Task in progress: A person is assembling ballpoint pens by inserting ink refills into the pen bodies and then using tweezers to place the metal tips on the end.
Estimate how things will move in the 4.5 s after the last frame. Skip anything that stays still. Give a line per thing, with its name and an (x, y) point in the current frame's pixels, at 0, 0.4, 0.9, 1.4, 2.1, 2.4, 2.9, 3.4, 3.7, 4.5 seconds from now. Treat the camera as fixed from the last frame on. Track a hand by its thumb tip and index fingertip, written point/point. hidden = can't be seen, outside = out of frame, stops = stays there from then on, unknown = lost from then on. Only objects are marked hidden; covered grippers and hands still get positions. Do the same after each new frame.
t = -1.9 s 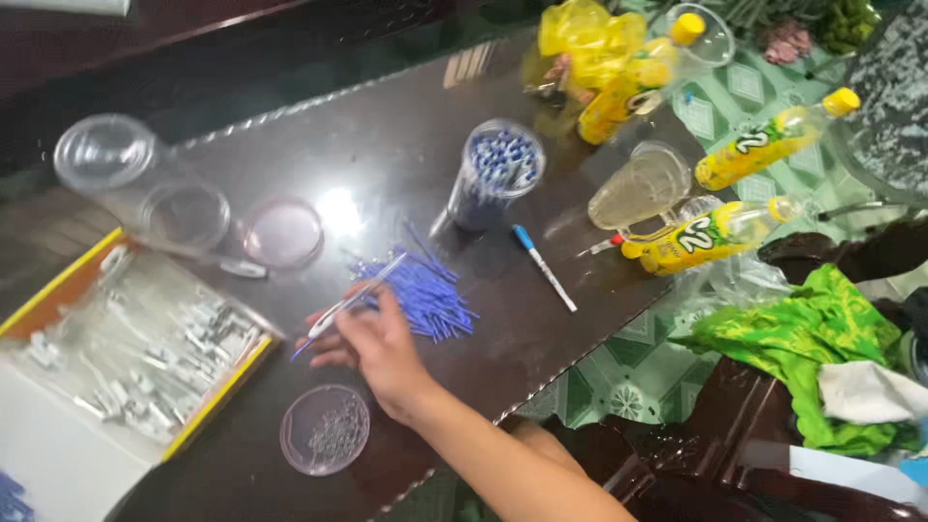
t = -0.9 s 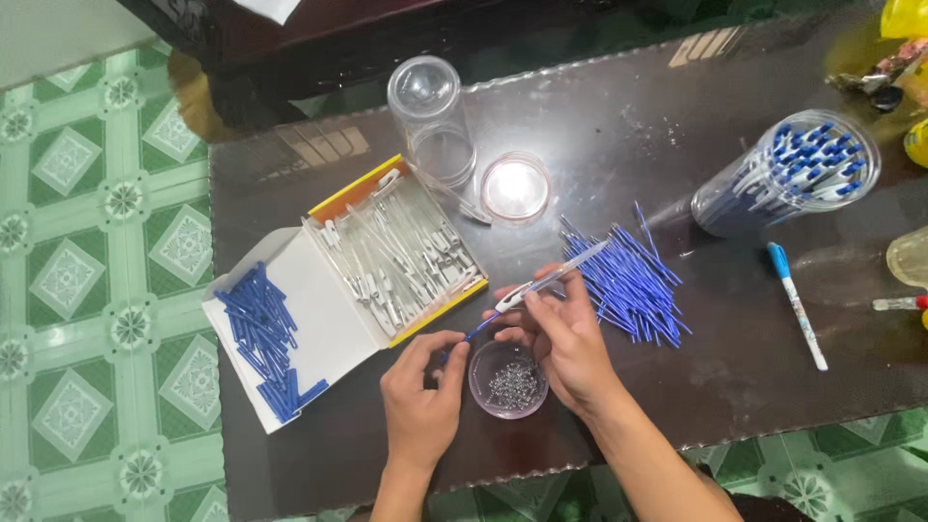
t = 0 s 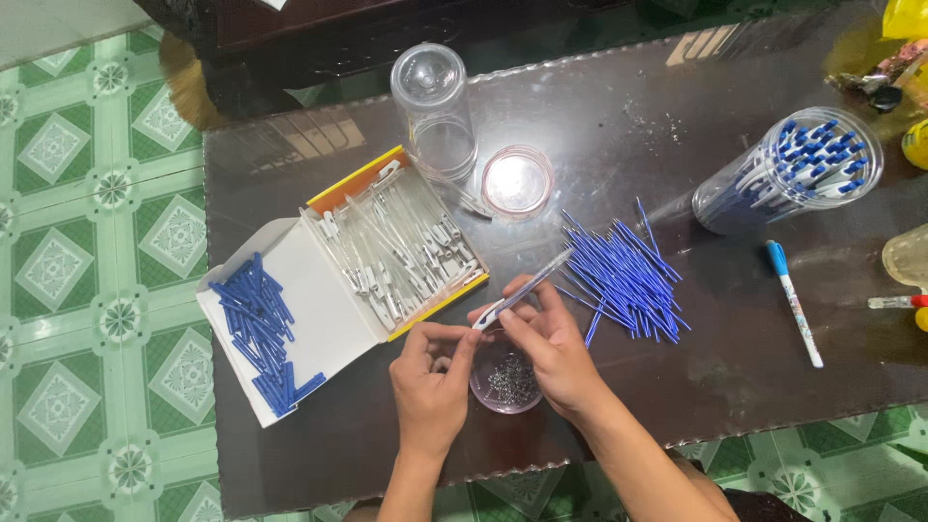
clear pen barrel with white clip and blue refill: (522, 290) (538, 282) (529, 292) (532, 292) (881, 194) hidden hidden hidden hidden hidden
short blue pen plunger: (477, 328) (484, 329) (478, 334) (480, 335) outside hidden hidden hidden hidden hidden
thin blue ink refill: hidden hidden hidden hidden hidden hidden hidden (445, 356) (369, 344) (392, 332)
left hand: (474, 334)/(468, 339) (477, 340)/(484, 342) (477, 340)/(483, 338) (478, 343)/(480, 341) (455, 341)/(461, 342) (450, 339)/(456, 339) (384, 334)/(389, 336) (444, 338)/(443, 320) (377, 346)/(374, 336) (396, 349)/(409, 343)
right hand: (503, 312)/(506, 297) (524, 301)/(528, 283) (512, 319)/(512, 296) (514, 316)/(504, 302) (925, 182)/(923, 185) (775, 209)/(761, 211) (566, 299)/(574, 300) (443, 320)/(445, 303) (381, 256)/(395, 244) (391, 228)/(391, 229)

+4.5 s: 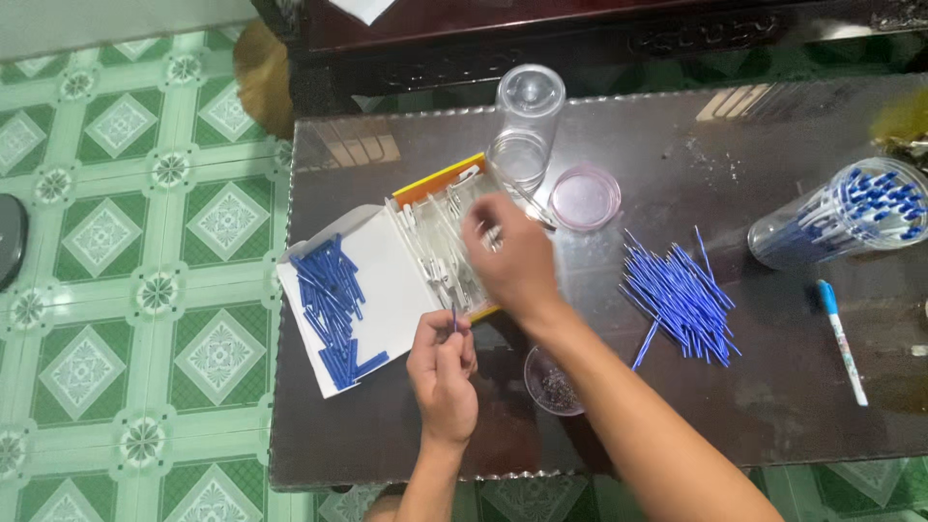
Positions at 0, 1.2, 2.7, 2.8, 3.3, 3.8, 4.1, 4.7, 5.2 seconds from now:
thin blue ink refill: (454, 320) (522, 336) (528, 337) (527, 337) (525, 336) (522, 333) (552, 314) (561, 315) (569, 308)
clear pen barrel with white clip: (493, 236) (611, 324) (628, 291) (626, 291) (596, 300) (575, 303) (624, 282) (631, 282) (640, 275)
left hand: (456, 337)/(468, 333) (521, 342)/(534, 336) (530, 340)/(537, 337) (529, 338)/(536, 337) (536, 339)/(542, 330) (528, 350)/(527, 313) (344, 303)/(332, 297) (336, 318)/(334, 323) (523, 334)/(537, 326)
right hand: (469, 223)/(469, 224) (577, 339)/(572, 336) (634, 285)/(622, 269) (635, 285)/(630, 276) (571, 317)/(569, 303) (547, 318)/(546, 306) (603, 290)/(603, 280) (612, 289)/(613, 278) (620, 283)/(620, 275)

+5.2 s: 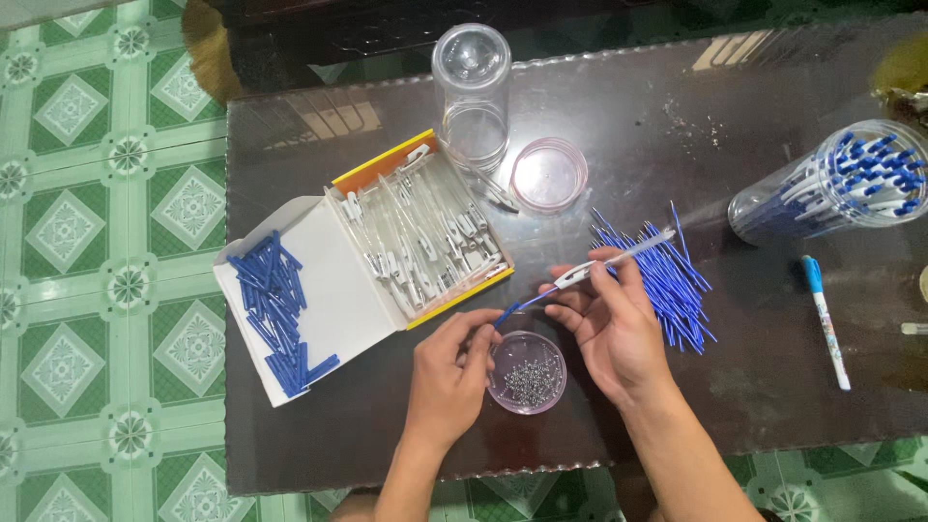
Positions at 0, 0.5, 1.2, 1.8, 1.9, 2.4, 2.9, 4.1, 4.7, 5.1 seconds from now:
clear pen barrel with white clip: (615, 260) (613, 256) (581, 268) (564, 279) (563, 280) (554, 285) (549, 286) hidden hidden hidden
left hand: (489, 330)/(504, 320) (483, 324)/(503, 321) (481, 325)/(491, 321) (497, 335)/(501, 336) (496, 330)/(503, 335) (493, 331)/(498, 334) (492, 330)/(499, 333) (474, 333)/(478, 332) (496, 337)/(500, 334) (520, 362)/(505, 372)
right hand: (594, 269)/(594, 260) (591, 265)/(591, 260) (561, 284)/(559, 272) (545, 294)/(542, 287) (547, 294)/(535, 289) (541, 297)/(522, 297) (523, 305)/(503, 304) outside unknown

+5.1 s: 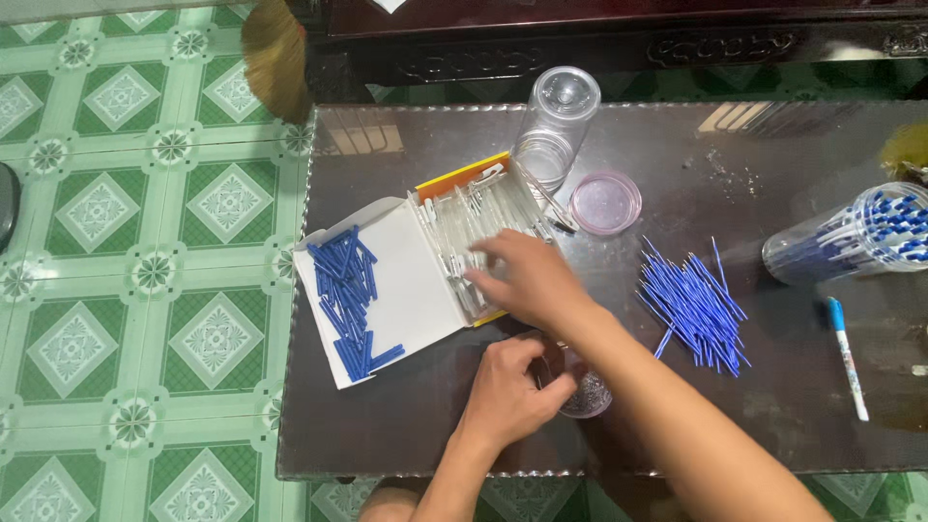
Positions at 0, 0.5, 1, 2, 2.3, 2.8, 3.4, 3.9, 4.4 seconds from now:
clear pen barrel with white clip: hidden hidden (686, 320) (674, 317) (672, 317) (667, 320) (666, 322) (660, 321) (654, 316)
left hand: (573, 369)/(557, 377) (554, 364)/(545, 364) (553, 344)/(557, 352) (539, 373)/(534, 369) (537, 374)/(531, 371) (527, 373)/(533, 354) (526, 361)/(537, 346) (538, 349)/(531, 341) (538, 357)/(540, 347)
right hand: (471, 273)/(473, 254) (476, 260)/(483, 256) (664, 330)/(668, 322) (667, 317)/(662, 309) (662, 313)/(658, 307) (652, 312)/(647, 304) (648, 314)/(643, 303) (643, 316)/(637, 306) (635, 311)/(629, 300)

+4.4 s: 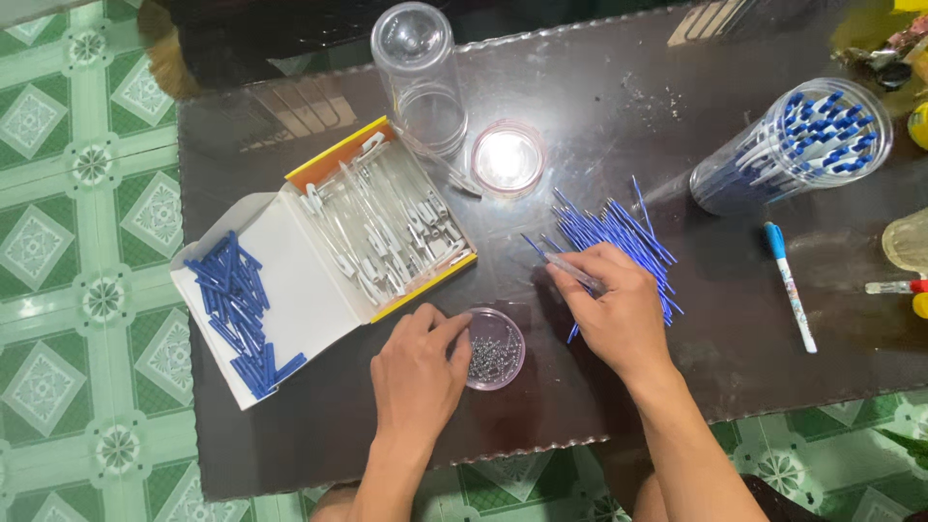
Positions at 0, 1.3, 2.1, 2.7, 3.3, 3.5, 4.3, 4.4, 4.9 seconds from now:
clear pen barrel with white clip: (576, 273) (568, 278) (530, 323) (528, 323) (538, 287) (549, 253) (543, 263) (544, 263) (528, 272)
thin blue ink refill: (539, 251) (532, 257) (465, 322) (464, 326) (460, 328) (461, 331) (450, 340) (448, 335) (460, 326)
left hand: (464, 334)/(467, 323) (475, 335)/(469, 325) (435, 298)/(443, 288) (450, 312)/(457, 309) (463, 327)/(467, 327) (472, 333)/(475, 334) (467, 327)/(471, 331) (465, 324)/(470, 329) (454, 341)/(457, 322)
right hand: (554, 270)/(549, 259) (546, 275)/(545, 267) (480, 343)/(467, 340) (474, 342)/(464, 343) (556, 275)/(501, 289) (551, 268)/(539, 254) (526, 284)/(527, 268) (525, 283)/(526, 268) (507, 290)/(513, 277)

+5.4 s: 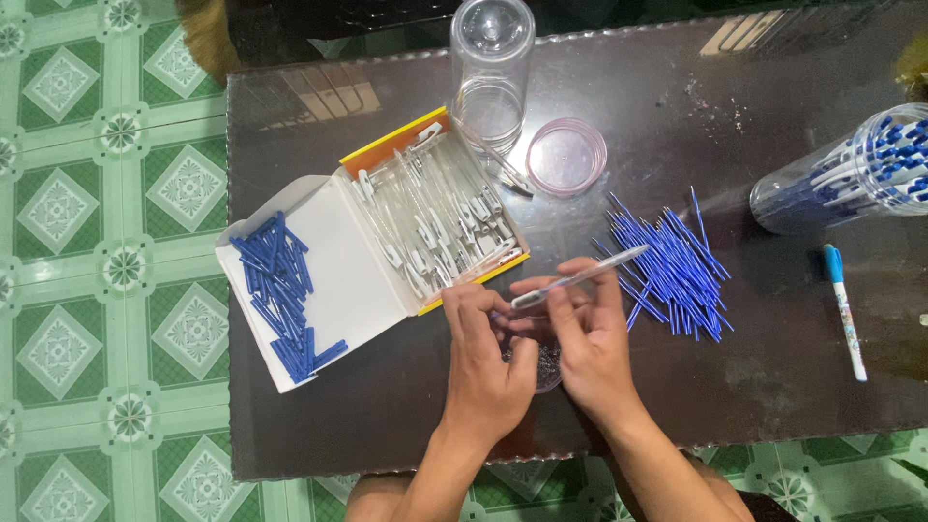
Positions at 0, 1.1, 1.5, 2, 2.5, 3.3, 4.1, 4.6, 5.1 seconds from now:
clear pen barrel with white clip: (580, 277) (647, 243) (647, 238) (629, 244) (620, 248) (618, 249) (579, 261) (563, 268) outside
thin blue ink refill: (509, 310) (574, 290) (574, 286) (559, 292) (556, 290) (546, 287) hidden hidden hidden
short blue pen plunger: hidden hidden hidden (401, 315) (518, 308) (520, 301) (522, 316) (529, 326) outside
left hand: (510, 341)/(504, 319) (449, 303)/(456, 287) (318, 340)/(302, 344) (397, 324)/(384, 314) (500, 306)/(491, 302) (511, 310)/(508, 307) (527, 323)/(526, 310) (543, 338)/(526, 327) (493, 314)/(494, 321)
right hand: (552, 294)/(558, 275) (628, 255)/(633, 237) (629, 252)/(634, 234) (607, 257)/(610, 245) (607, 256)/(605, 246) (599, 257)/(601, 246) (566, 272)/(566, 264) (560, 279)/(546, 263) outside

